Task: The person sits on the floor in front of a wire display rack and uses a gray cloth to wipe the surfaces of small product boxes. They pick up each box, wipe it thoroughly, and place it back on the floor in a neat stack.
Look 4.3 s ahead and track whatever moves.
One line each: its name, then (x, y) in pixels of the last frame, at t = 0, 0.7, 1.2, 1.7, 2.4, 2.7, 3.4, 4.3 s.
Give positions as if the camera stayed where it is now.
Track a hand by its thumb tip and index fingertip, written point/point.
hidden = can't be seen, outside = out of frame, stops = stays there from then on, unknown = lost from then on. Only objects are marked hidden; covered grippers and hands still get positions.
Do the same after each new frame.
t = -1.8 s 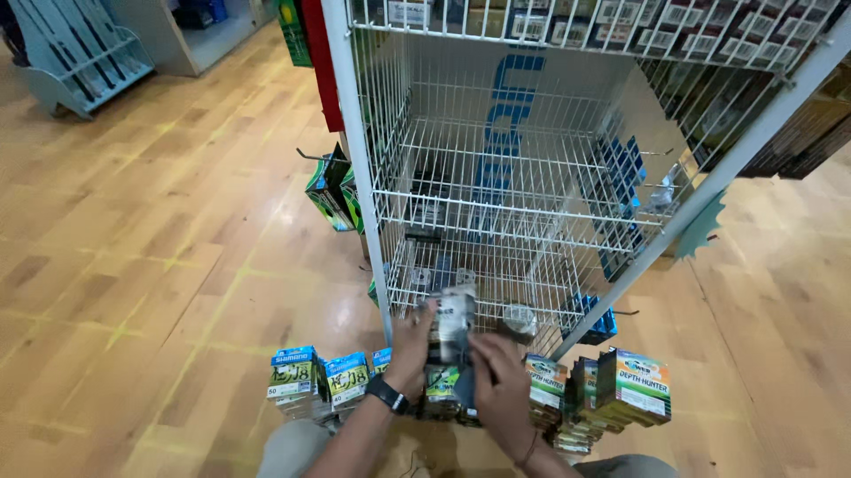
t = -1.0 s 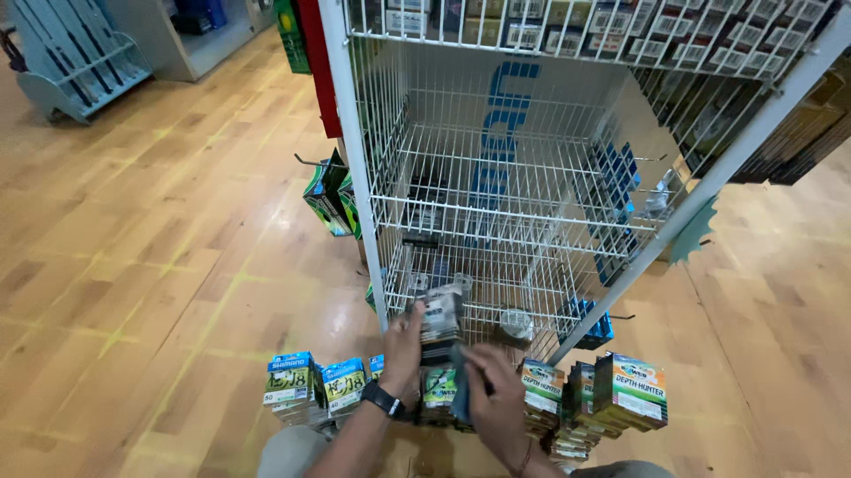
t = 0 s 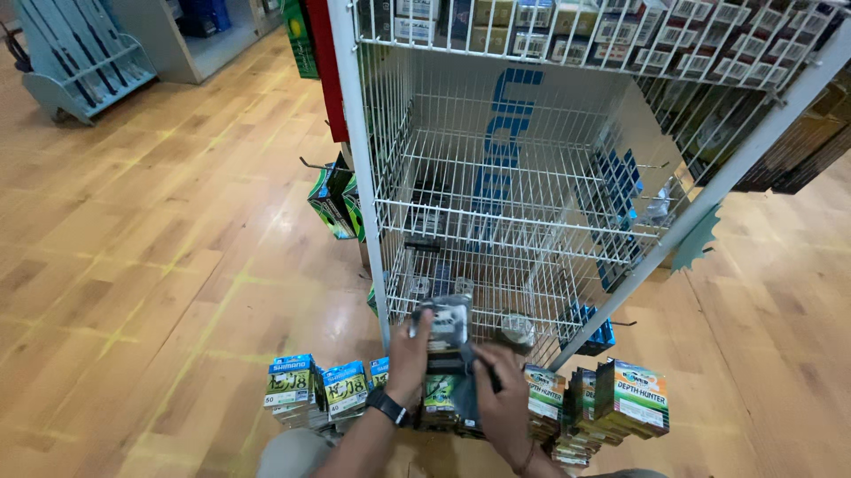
gray cloth: (468, 388) (504, 386) (510, 358) (487, 361) (479, 379) (465, 374) (493, 372) (493, 373)
black fishing line boxes with yellow sticker: (445, 335) (481, 337) (472, 338) (469, 352) (469, 352) (473, 349) (471, 349) (474, 383)
left hand: (430, 313)/(440, 327) (457, 372)/(461, 307) (455, 357)/(469, 321) (453, 360)/(471, 326) (450, 383)/(472, 335) (450, 369)/(472, 334) (477, 362)/(465, 341) (460, 353)/(477, 351)
right hand: (477, 364)/(470, 348) (510, 338)/(520, 336) (519, 325)/(516, 310) (493, 332)/(486, 326) (482, 343)/(479, 341) (469, 366)/(464, 355) (507, 332)/(505, 323) (475, 366)/(475, 336)

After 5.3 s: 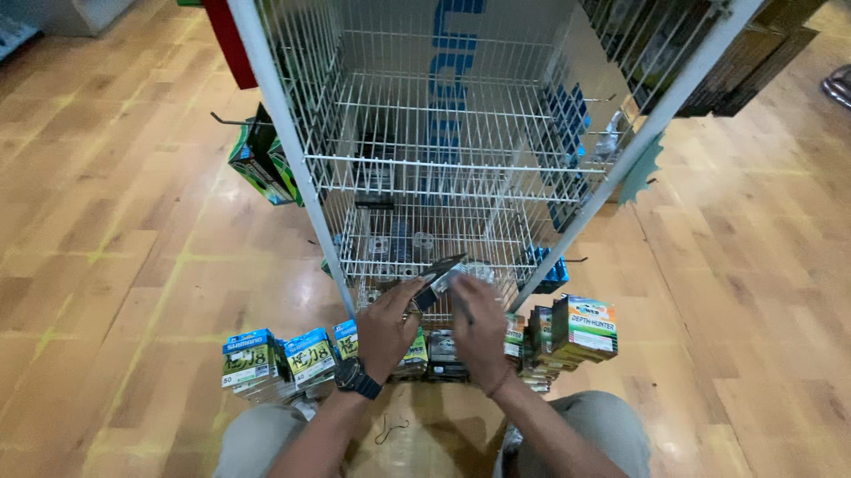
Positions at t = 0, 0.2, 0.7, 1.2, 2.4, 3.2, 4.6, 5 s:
gray cloth: (460, 297) (457, 299) (449, 303) (471, 290) (422, 337) (417, 335) (433, 317) (434, 313)
black fishing line boxes with yellow sticker: (437, 281) (438, 278) (435, 283) (427, 285) (432, 302) (432, 300) (423, 330) (425, 323)
left hand: (412, 307)/(422, 275) (415, 296)/(424, 275) (406, 318)/(420, 280) (426, 304)/(419, 293) (423, 310)/(431, 284) (421, 316)/(432, 281) (428, 332)/(436, 308) (435, 338)/(440, 313)
right hand: (456, 293)/(448, 281) (427, 316)/(408, 307) (444, 290)/(444, 274) (480, 275)/(474, 260) (426, 336)/(410, 322) (422, 334)/(406, 326) (431, 320)/(419, 299) (424, 309)/(419, 297)

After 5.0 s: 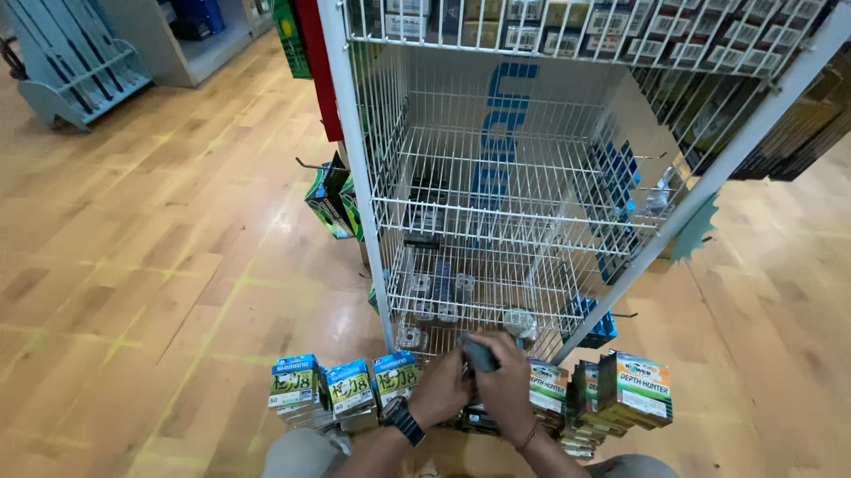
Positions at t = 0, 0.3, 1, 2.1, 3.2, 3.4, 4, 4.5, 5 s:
gray cloth: (479, 355) (483, 353) (496, 340) (499, 334) (505, 355) (506, 368) (472, 351) (523, 331) (519, 390)
black fishing line boxes with yellow sticker: (468, 364) (469, 365) (471, 349) (473, 340) (473, 354) (469, 362) (474, 331) (481, 344) (466, 327)
left hand: (477, 380)/(484, 356) (482, 374)/(485, 363) (489, 363)/(487, 359) (475, 357)/(476, 324) (484, 366)/(476, 357) (478, 366)/(469, 350) (471, 357)/(473, 319) (474, 304)/(447, 316) (444, 303)/(420, 309)
right hand: (468, 350)/(465, 337) (472, 346)/(468, 338) (486, 332)/(482, 325) (495, 338)/(488, 321) (493, 346)/(499, 330) (497, 334)/(497, 324) (475, 352)/(455, 333) (524, 329)/(516, 304) (536, 375)/(519, 362)

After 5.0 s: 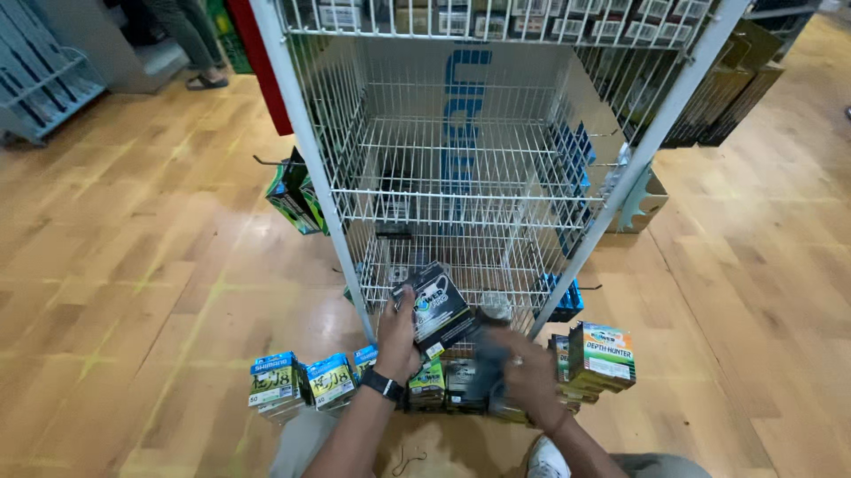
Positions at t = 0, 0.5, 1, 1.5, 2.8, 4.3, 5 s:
gray cloth: (487, 364) (472, 399) (485, 394) (418, 388) (377, 317) (405, 385) (436, 381)
black fishing line boxes with yellow sticker: (435, 309) (474, 338) (463, 323) (452, 318) (401, 234) (390, 226) (390, 226)
black fishing line boxes with white sticker: (461, 378) (461, 378) (461, 378) (461, 378) (461, 378) (461, 372) (431, 321)
left hand: (410, 287)/(391, 296) (455, 304)/(442, 308) (462, 335)/(467, 335) (435, 356)/(419, 347) (387, 322)/(380, 315) (425, 341)/(414, 344) (431, 322)/(417, 349)
right hand: (503, 349)/(485, 337) (500, 330)/(472, 322) (476, 327)/(501, 353) (461, 306)/(472, 299) (428, 249)/(418, 234) (460, 390)/(475, 384) (415, 358)/(450, 336)

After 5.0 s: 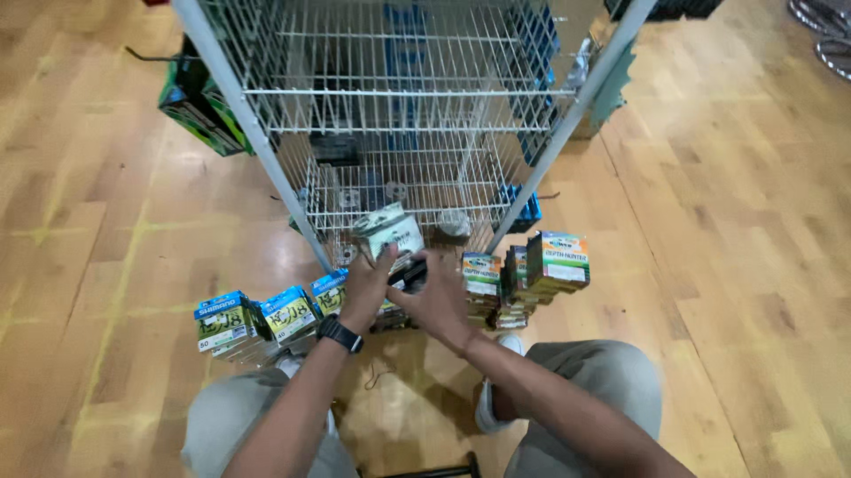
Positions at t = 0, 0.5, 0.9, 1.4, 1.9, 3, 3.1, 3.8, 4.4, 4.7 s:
gray cloth: (402, 305) (428, 300) (446, 248) (435, 261) (440, 251) (414, 271) (415, 271) (430, 238) (397, 260) (400, 243)
black fishing line boxes with white sticker: (392, 244) (394, 240) (362, 222) (403, 234) (392, 227) (398, 225) (396, 225) (405, 231) stops
left hand: (392, 245)/(380, 274) (372, 224)/(361, 237) (359, 211)/(361, 239) (420, 244)/(399, 260) (394, 237)/(374, 216) (404, 234)/(370, 227) (401, 239)/(368, 223) (422, 259)/(406, 263) (384, 244)/(411, 237) (374, 238)/(411, 231)
right hand: (379, 285)/(413, 258) (421, 265)/(408, 255) (459, 242)/(458, 224) (457, 232)/(452, 236) (435, 235)/(450, 219) (421, 242)/(425, 232) (421, 239)/(427, 232) (429, 227)/(419, 220) (406, 252)/(390, 243) (406, 247)/(393, 240)

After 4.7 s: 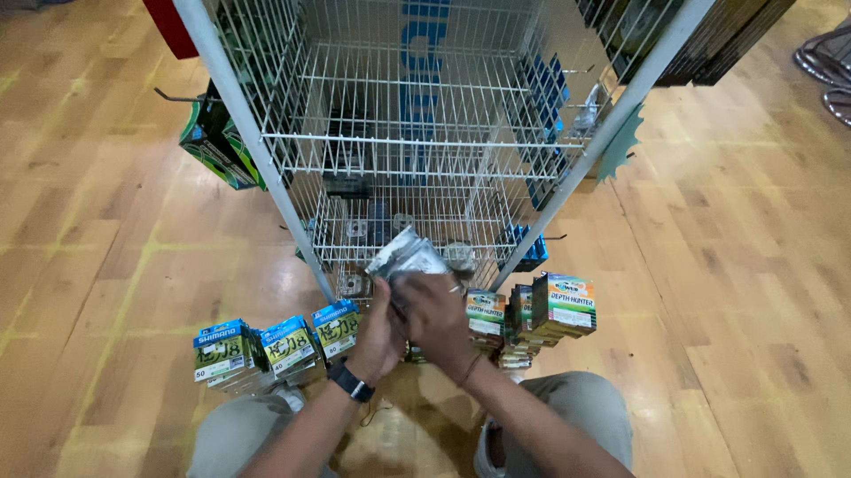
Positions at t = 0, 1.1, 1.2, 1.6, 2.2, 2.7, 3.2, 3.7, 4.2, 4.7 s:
gray cloth: (403, 284) (417, 291) (423, 286) (431, 289) (427, 309) (422, 327) (405, 298) (423, 314) (407, 318) (420, 308)
black fishing line boxes with white sticker: (408, 264) (382, 269) (383, 270) (387, 274) (398, 287) (401, 274) (405, 283) stops
left hand: (376, 278)/(415, 270) (366, 269)/(368, 255) (371, 256)/(362, 257) (373, 264)/(373, 256) (397, 283)/(386, 260) (397, 289)/(392, 258) (392, 301)/(399, 267) (397, 306)/(400, 272) (399, 296)/(396, 274) (405, 302)/(404, 279)
right hand: (408, 289)/(396, 281) (428, 297)/(407, 299) (434, 294)/(412, 293) (440, 294)/(426, 291) (433, 294)/(414, 291) (423, 305)/(406, 299) (410, 292)/(400, 289) (422, 278)/(414, 271) (413, 305)/(397, 298) (429, 289)/(408, 282)

